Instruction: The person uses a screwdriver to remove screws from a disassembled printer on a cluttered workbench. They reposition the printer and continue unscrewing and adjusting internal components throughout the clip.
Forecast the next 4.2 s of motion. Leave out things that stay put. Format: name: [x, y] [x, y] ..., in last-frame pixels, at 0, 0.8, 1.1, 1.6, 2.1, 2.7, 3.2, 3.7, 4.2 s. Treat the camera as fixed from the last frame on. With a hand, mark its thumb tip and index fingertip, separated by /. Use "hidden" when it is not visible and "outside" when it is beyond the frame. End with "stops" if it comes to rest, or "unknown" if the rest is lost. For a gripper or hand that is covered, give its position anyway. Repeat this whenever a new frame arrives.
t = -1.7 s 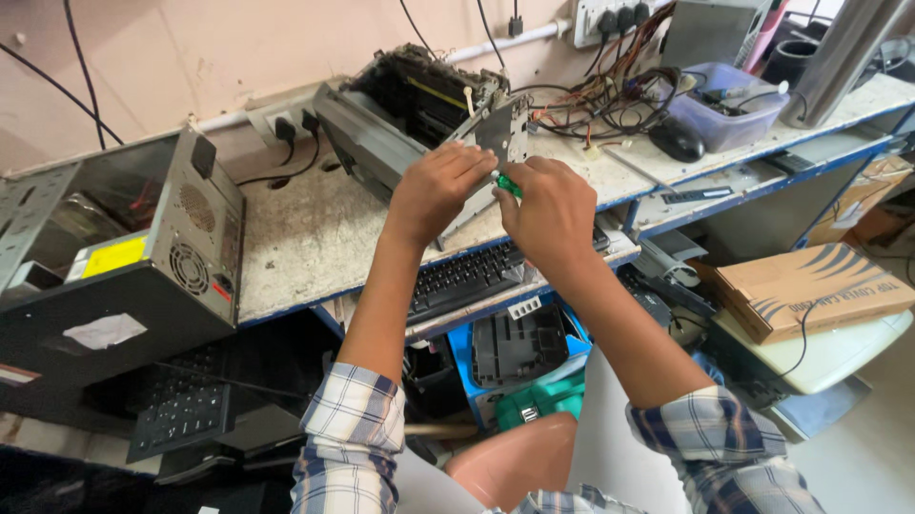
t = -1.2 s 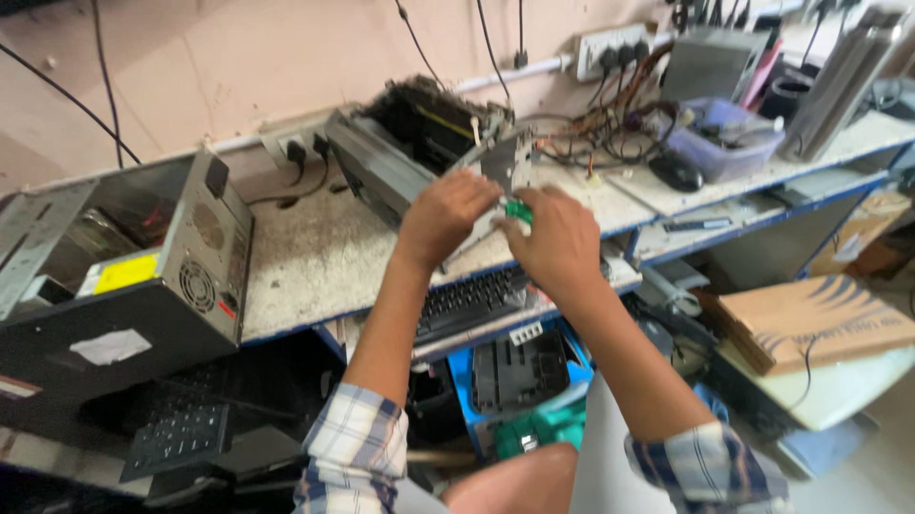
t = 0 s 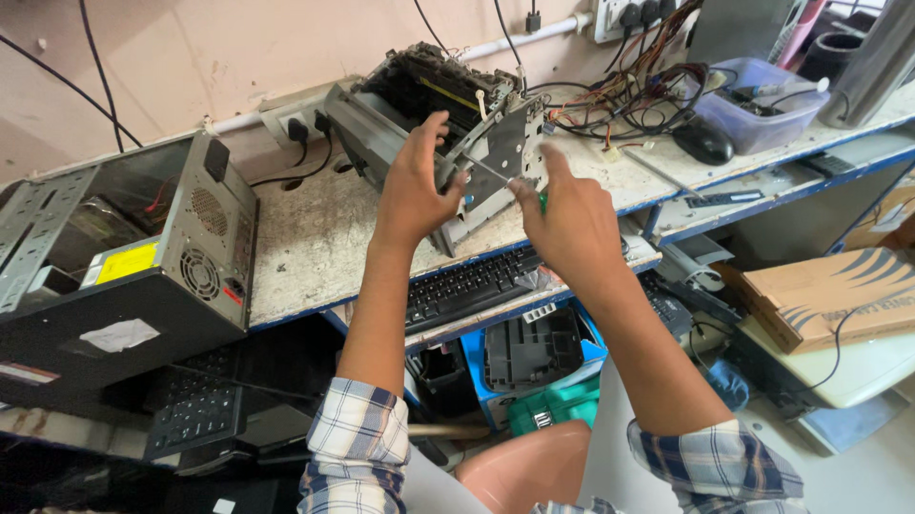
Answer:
green-handled screwdriver: [526, 190] [541, 195] [551, 201] [642, 291] [636, 296] [623, 302] [629, 300] [630, 299] [572, 304]
left hand: [464, 173]/[447, 112] [465, 172]/[464, 146] [474, 162]/[471, 152] [553, 201]/[555, 201] [552, 191]/[557, 179] [556, 191]/[569, 187] [549, 203]/[563, 195] [345, 283]/[356, 262] [329, 262]/[327, 246]
right hand: [510, 192]/[542, 147] [539, 208]/[540, 185] [550, 213]/[555, 189] [631, 301]/[648, 288] [625, 304]/[640, 291] [612, 311]/[626, 298] [618, 310]/[632, 297] [616, 309]/[631, 295] [566, 313]/[577, 297]

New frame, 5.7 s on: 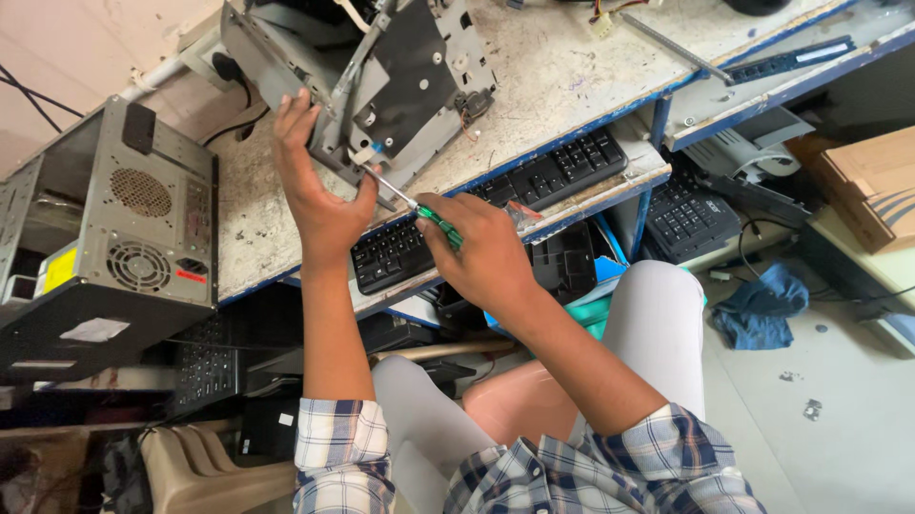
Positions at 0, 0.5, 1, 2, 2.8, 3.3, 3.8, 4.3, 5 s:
disassembled grey laser printer: [365, 74] [364, 85] [353, 81] [307, 82] [295, 81] [335, 68] [337, 85] [331, 73] [303, 75]
green-handled screwdriver: [426, 214] [419, 218] [415, 219] [603, 159] [559, 72] stops
left hand: [379, 161]/[320, 110] [370, 163]/[320, 112] [368, 165]/[318, 110] [265, 169]/[229, 136] [326, 169]/[259, 66] [420, 123]/[327, 49] [434, 125]/[394, 14] [436, 114]/[388, 9] [334, 134]/[279, 66]
right hand: [422, 224]/[420, 198] [415, 227]/[411, 201] [412, 228]/[409, 199] [570, 154]/[589, 141] [400, 177]/[413, 91] outside outside outside [685, 69]/[697, 56]

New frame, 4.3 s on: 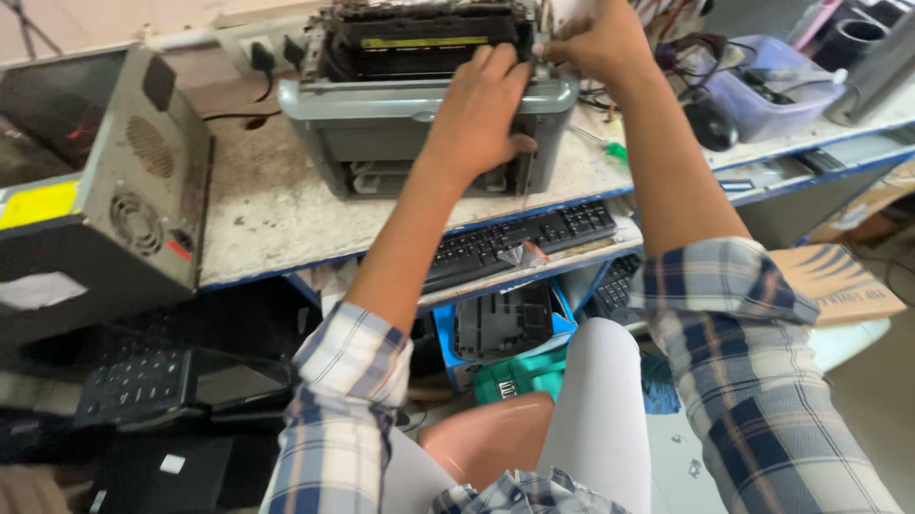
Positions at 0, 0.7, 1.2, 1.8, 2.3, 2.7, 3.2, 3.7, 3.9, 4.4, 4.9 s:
disassembled grey laser printer: [429, 97] [428, 90] [431, 95] [427, 82] [420, 78] [412, 103] [413, 136] stops
long flat metal tool: hidden hidden [701, 125] [596, 32] [585, 44] [580, 34] [542, 36] [563, 42] [579, 39] [559, 34] [610, 31]
left hand: [530, 153]/[528, 64] [431, 147]/[408, 76] [429, 165]/[409, 75] [425, 184]/[409, 118] [402, 172]/[409, 140] [437, 188]/[429, 144] [467, 207]/[427, 139] [451, 204]/[418, 129] [452, 203]/[419, 122] [470, 203]/[437, 120] [471, 205]/[447, 127]
right hand: [551, 53]/[571, 44] [679, 173]/[685, 166] [700, 153]/[691, 147] [561, 62]/[553, 72] [556, 76]/[554, 85] [557, 57]/[550, 66] [532, 47]/[531, 67] [545, 55]/[539, 70] [560, 52]/[551, 67] [546, 58]/[547, 78] [573, 61]/[575, 74]

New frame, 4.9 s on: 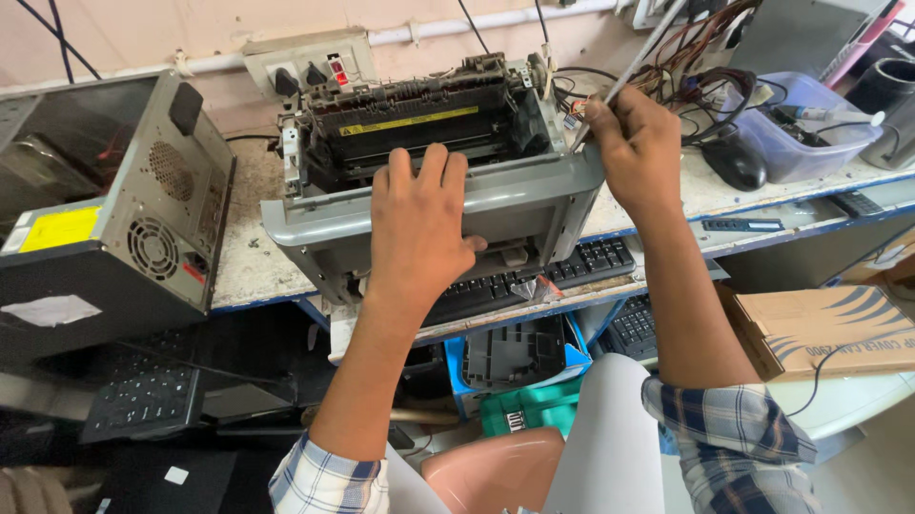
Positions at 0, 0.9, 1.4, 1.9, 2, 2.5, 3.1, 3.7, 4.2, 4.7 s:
disassembled grey laser printer: [426, 171] [424, 172] [425, 171] [427, 175] [426, 175] [433, 177] [450, 160] [452, 159] [460, 165] [453, 162]
long flat metal tool: [629, 74] [623, 69] [573, 73] [555, 74] [557, 72] [578, 67] [352, 93] [319, 102] [301, 119] [408, 99]
left hand: [479, 245]/[457, 168] [474, 242]/[454, 171] [475, 254]/[456, 163] [441, 211]/[451, 159] [437, 215]/[449, 160] [454, 227]/[457, 161] [293, 154]/[280, 179] [291, 155]/[294, 167] [301, 152]/[305, 159] [305, 150]/[302, 166]
right hand: [590, 104]/[591, 116] [587, 106]/[592, 114] [559, 106]/[561, 120] [541, 115]/[548, 129] [542, 115]/[552, 130] [558, 111]/[572, 125] [335, 125]/[339, 127] [309, 146]/[308, 133] [307, 164]/[311, 143] [397, 122]/[399, 123]

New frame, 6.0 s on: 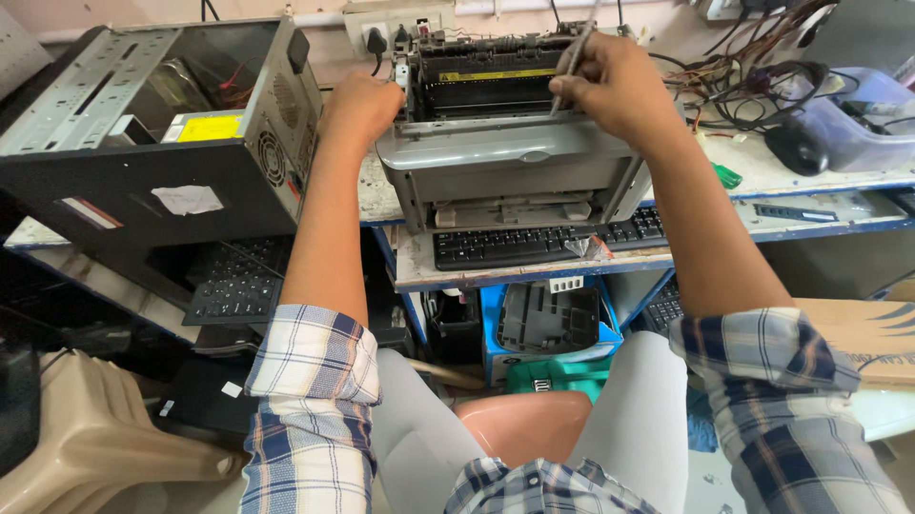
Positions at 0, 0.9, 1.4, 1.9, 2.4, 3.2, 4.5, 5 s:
long flat metal tool: [575, 60] [603, 49] [591, 55] [614, 59] [636, 61] [613, 72] [737, 125] [667, 199]
left hand: [392, 94]/[385, 99] [387, 98]/[381, 104] [389, 96]/[382, 99] [388, 97]/[385, 100] [393, 93]/[375, 94] [524, 178]/[547, 111] [545, 222]/[545, 126] [513, 205]/[535, 124]
right hand: [555, 87]/[559, 76] [589, 71]/[586, 55] [588, 88]/[597, 84] [604, 80]/[615, 69] [614, 84]/[627, 75] [601, 90]/[612, 86] [726, 166]/[699, 193] [629, 218]/[630, 211]

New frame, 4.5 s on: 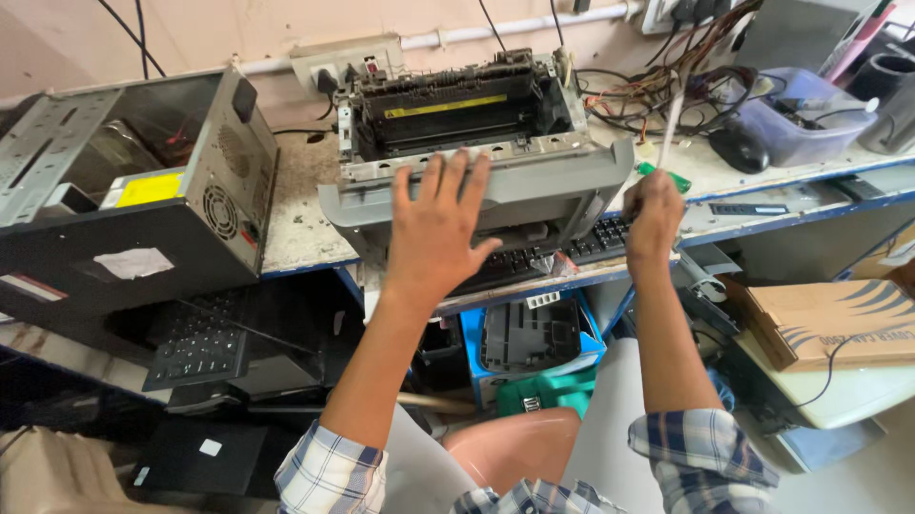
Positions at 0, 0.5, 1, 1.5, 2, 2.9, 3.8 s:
disassembled grey laser printer: [469, 157] [468, 156] [473, 137] [485, 133] [495, 135] [493, 140] [486, 135]
long flat metal tool: [669, 131] [618, 205] [628, 216] [633, 242] [616, 246] [624, 249] [598, 208]
left hand: [499, 245]/[483, 155] [468, 230]/[475, 153] [460, 194]/[479, 171] [448, 198]/[464, 185] [483, 216]/[462, 191] stops
right hand: [665, 170]/[646, 198] [585, 227]/[586, 220] [573, 238]/[592, 242] [623, 251]/[598, 243] [592, 242]/[596, 239] [594, 241]/[598, 241] [577, 221]/[583, 225]

